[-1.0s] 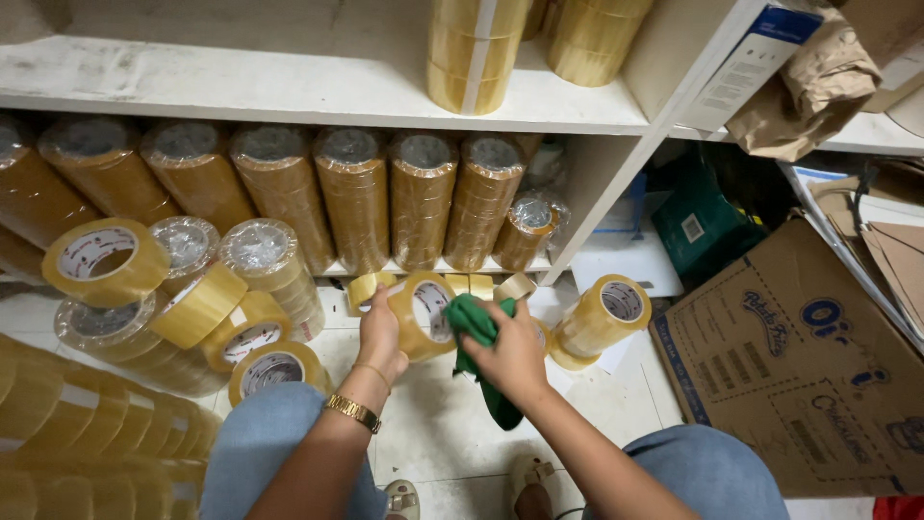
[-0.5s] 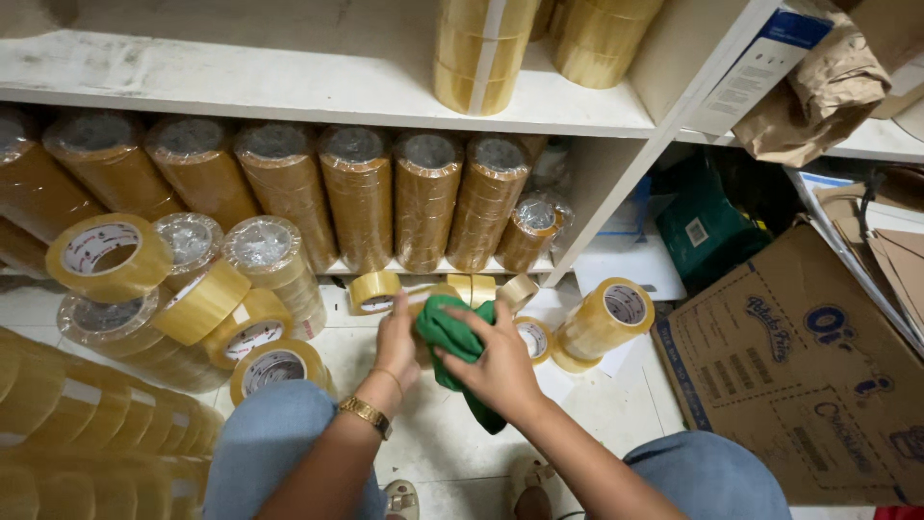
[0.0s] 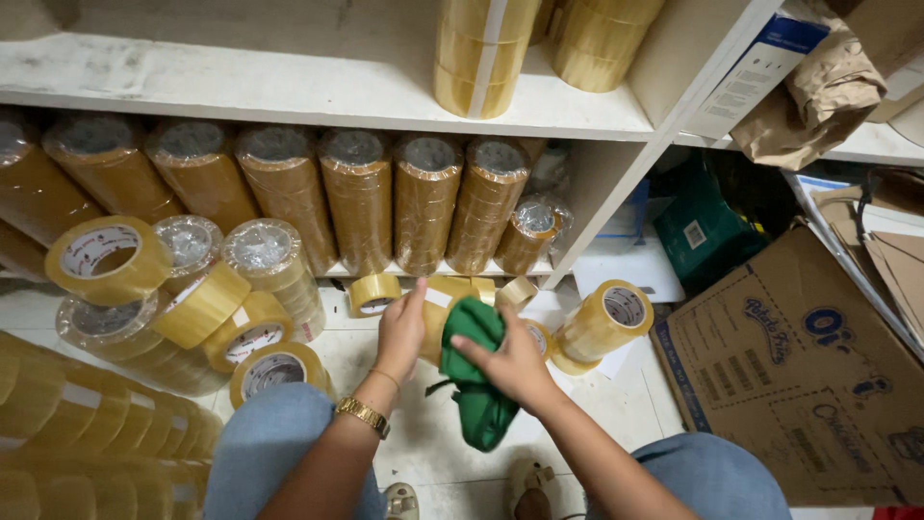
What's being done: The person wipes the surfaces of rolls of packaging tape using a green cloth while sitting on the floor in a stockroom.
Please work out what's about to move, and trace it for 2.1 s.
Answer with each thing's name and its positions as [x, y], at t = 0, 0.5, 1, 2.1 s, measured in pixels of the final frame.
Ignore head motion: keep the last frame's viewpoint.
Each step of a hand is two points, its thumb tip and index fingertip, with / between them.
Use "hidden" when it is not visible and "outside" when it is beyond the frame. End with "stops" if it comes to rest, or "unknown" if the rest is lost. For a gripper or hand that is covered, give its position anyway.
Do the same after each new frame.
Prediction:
green cloth: [478, 370] [461, 356] [468, 364] [470, 370]
left hand: [423, 283]/[436, 300] [418, 281]/[428, 295] [452, 304]/[438, 304] [472, 317]/[440, 314]
right hand: [455, 344]/[481, 319] [459, 367]/[456, 339] [470, 368]/[459, 352] [471, 362]/[463, 336]

